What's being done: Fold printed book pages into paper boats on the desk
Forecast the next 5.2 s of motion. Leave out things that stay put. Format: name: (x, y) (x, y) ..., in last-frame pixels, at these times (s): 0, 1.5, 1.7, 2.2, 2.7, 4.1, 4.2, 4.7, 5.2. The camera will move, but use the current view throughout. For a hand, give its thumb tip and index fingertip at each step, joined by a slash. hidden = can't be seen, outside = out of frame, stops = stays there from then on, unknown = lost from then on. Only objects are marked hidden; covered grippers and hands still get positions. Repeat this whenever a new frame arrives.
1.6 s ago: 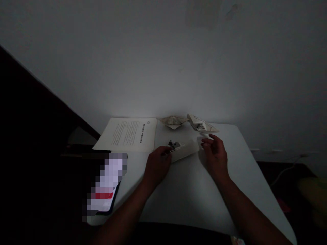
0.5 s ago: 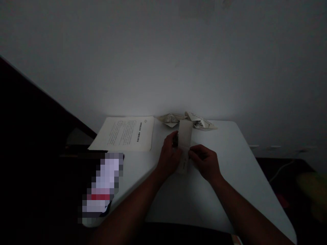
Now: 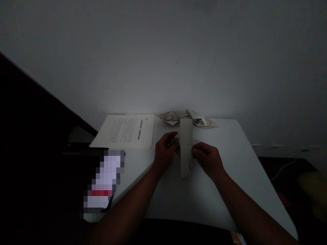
printed page folded into a triangle: (185, 147) (182, 139) (186, 142) (184, 163) (184, 161) (184, 150) (183, 150) (186, 151) (187, 149)
left hand: (177, 145)/(177, 134) (172, 139)/(164, 130) (175, 144)/(170, 136) (182, 173)/(188, 175) (179, 165)/(182, 159) (164, 168)/(177, 156) (162, 167)/(175, 156) (173, 165)/(176, 161) (172, 163)/(177, 161)
right hand: (192, 150)/(191, 151) (197, 143)/(197, 140) (205, 140)/(204, 138) (203, 143)/(203, 142) (190, 166)/(187, 157) (186, 169)/(179, 168) (188, 169)/(181, 168) (191, 169)/(183, 166) (193, 164)/(184, 159)

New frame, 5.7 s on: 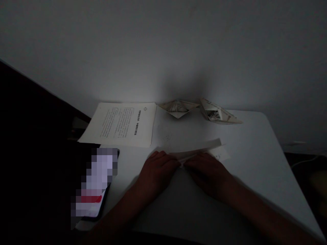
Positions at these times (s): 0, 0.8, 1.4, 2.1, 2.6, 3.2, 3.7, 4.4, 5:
printed page folded into a triangle: (198, 152) (198, 152) (199, 153) (202, 153) (200, 152) (200, 154) (183, 156) (181, 146) (179, 143)
left hand: (176, 167)/(179, 167) (172, 162)/(172, 157) (173, 164)/(171, 154) (187, 168)/(175, 161) (176, 165)/(173, 155) (177, 160)/(176, 154) (164, 145)/(161, 143) (197, 158)/(193, 170) (189, 151)/(186, 172)
right hand: (191, 172)/(184, 169) (191, 173)/(181, 167) (189, 173)/(180, 168) (195, 173)/(181, 169) (194, 173)/(181, 167) (196, 174)/(181, 168) (214, 156)/(216, 139) (209, 158)/(209, 150) (207, 165)/(202, 158)

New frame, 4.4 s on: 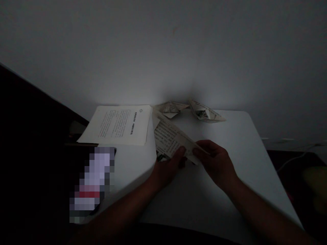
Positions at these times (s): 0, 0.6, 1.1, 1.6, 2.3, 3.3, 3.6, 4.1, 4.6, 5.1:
printed page folded into a triangle: (171, 142) (169, 139) (169, 140) (170, 142) (170, 143) (187, 152) (190, 154) (197, 134) (196, 136) (195, 137)
left hand: (184, 150)/(182, 162) (177, 145)/(175, 164) (183, 151)/(183, 164) (189, 155)/(192, 166) (187, 158)/(188, 172) (179, 171)/(183, 165) (177, 165)/(179, 164) (172, 153)/(171, 146) (169, 147)/(168, 152) (169, 146)/(166, 140)
right hand: (195, 150)/(196, 144) (193, 157)/(188, 150) (195, 155)/(196, 157) (193, 154)/(205, 143) (189, 154)/(190, 167) (210, 151)/(218, 122) (212, 156)/(213, 148) (215, 144)/(217, 140) (215, 142)/(218, 143) (214, 143)/(217, 137)

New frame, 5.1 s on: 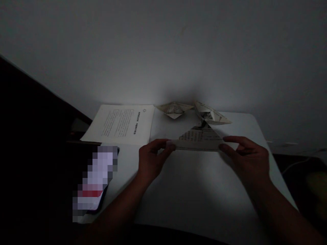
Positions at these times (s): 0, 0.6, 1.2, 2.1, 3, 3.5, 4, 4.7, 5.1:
printed page folded into a triangle: (200, 138) (195, 161) (197, 154) (196, 153) (193, 151) (196, 156) (192, 166) (190, 167) (189, 167)
left hand: (174, 147)/(170, 140) (173, 161)/(176, 161) (173, 163)/(175, 162) (168, 163)/(168, 162) (184, 149)/(183, 147) (191, 147)/(193, 140) (191, 148)/(188, 137) stops
right hand: (220, 145)/(224, 139) (214, 153)/(206, 151) (184, 169)/(182, 170) (177, 164)/(183, 167) (183, 170)/(185, 172) (180, 192)/(188, 191) (199, 145)/(199, 138) (197, 146)/(194, 142) (197, 146)/(192, 144)

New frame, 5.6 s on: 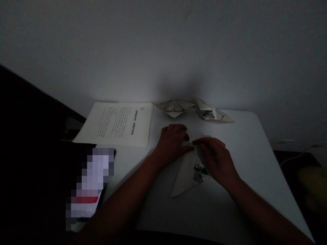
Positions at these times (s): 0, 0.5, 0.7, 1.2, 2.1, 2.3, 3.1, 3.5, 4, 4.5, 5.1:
left hand: (192, 150)/(189, 140) (192, 150)/(188, 140) (192, 150)/(189, 141) (191, 151)/(188, 144) (192, 151)/(189, 145) (192, 152)/(189, 143) (191, 152)/(190, 147) (190, 152)/(190, 147) (190, 152)/(189, 147) (191, 150)/(189, 147) (189, 148)/(192, 139)
right hand: (203, 146)/(195, 143) (203, 147)/(197, 141) (200, 147)/(197, 141) (198, 147)/(197, 137) (195, 146)/(192, 136) (193, 146)/(192, 136) (192, 142)/(190, 133) (191, 140)/(190, 134) (194, 149)/(193, 143) (199, 150)/(198, 146) (200, 151)/(199, 148)

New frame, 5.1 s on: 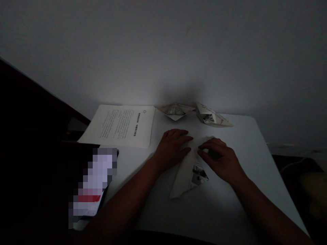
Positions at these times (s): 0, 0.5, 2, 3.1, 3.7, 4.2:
printed page folded into a triangle: (190, 171) (200, 164) (199, 157) (202, 156) stops
left hand: (190, 150)/(193, 141) (189, 149)/(187, 144) (185, 139)/(184, 137) (197, 148)/(198, 133) (197, 149)/(198, 136) (195, 148)/(196, 136)
right hand: (200, 152)/(199, 150) (196, 167)/(197, 149) (199, 164)/(196, 142) (197, 160)/(202, 137) (198, 163)/(201, 139) (200, 162)/(202, 138)

